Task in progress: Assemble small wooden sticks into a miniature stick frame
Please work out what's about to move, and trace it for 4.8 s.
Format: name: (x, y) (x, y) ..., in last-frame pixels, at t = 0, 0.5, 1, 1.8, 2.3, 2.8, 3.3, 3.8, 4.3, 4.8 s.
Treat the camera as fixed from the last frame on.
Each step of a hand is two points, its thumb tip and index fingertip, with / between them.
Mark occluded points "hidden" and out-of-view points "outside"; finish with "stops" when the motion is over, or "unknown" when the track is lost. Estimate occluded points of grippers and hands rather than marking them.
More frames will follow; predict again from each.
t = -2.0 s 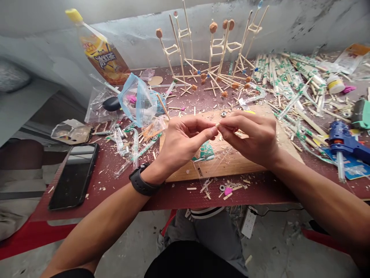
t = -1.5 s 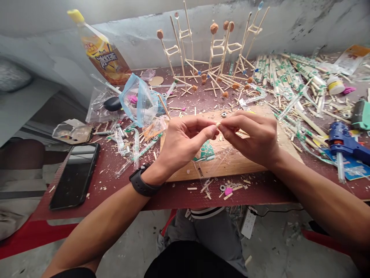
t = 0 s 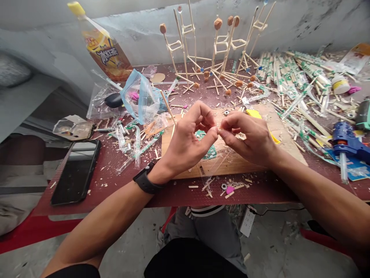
small L-shaped wooden stick piece: (217, 130) (219, 131) (220, 122) (219, 122) (216, 122) (217, 121) (218, 122) (215, 118) stops
left hand: (221, 129)/(213, 128) (222, 130)/(208, 134) (226, 127)/(221, 120) (225, 122)/(222, 125) (224, 119)/(219, 127) (220, 122)/(217, 128) (226, 120)/(216, 130) (219, 117)/(214, 125) (222, 119)/(213, 115) (207, 115)/(208, 109)
right hand: (219, 133)/(222, 135) (221, 132)/(224, 134) (222, 127)/(222, 126) (223, 124)/(222, 127) (225, 121)/(225, 125) (232, 118)/(225, 122) (231, 119)/(228, 124) (218, 135)/(218, 110) (216, 136)/(215, 111) (218, 133)/(218, 110)

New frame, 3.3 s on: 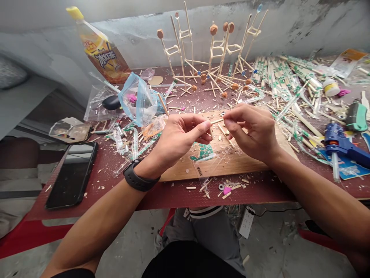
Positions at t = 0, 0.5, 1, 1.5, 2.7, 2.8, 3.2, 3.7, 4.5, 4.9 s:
left hand: (221, 122)/(212, 132) (215, 119)/(211, 126) (218, 121)/(209, 117) (204, 117)/(204, 111) (213, 125)/(209, 112) (212, 126)/(210, 114) (213, 130)/(218, 101) (214, 130)/(221, 108) (218, 132)/(219, 119) (210, 128)/(216, 127)
right hand: (227, 121)/(224, 126) (214, 136)/(214, 112) (213, 138)/(212, 113) (214, 134)/(214, 112) (220, 130)/(211, 110) (220, 130)/(216, 117) (222, 128)/(221, 128) (222, 127)/(215, 128) (221, 126)/(219, 130) (221, 126)/(219, 131)

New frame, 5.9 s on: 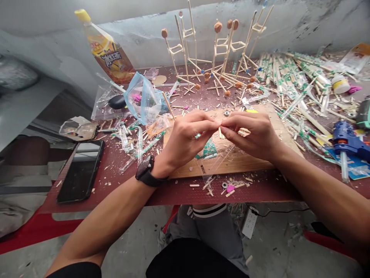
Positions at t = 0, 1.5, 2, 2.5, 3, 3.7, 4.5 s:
small L-shaped wooden stick piece: (220, 130) (217, 124) (217, 123) (212, 119) stops
left hand: (218, 129)/(223, 131) (217, 127)/(219, 124) (213, 127)/(216, 127) (214, 124)/(211, 111) (211, 119)/(205, 107) (213, 115)/(210, 110) (216, 122)/(209, 110)
right hand: (220, 130)/(220, 135) (223, 126)/(218, 128) (221, 128)/(218, 130) (222, 125)/(217, 125) (222, 127)/(218, 130) (219, 135)/(230, 95) (219, 134)/(226, 97)

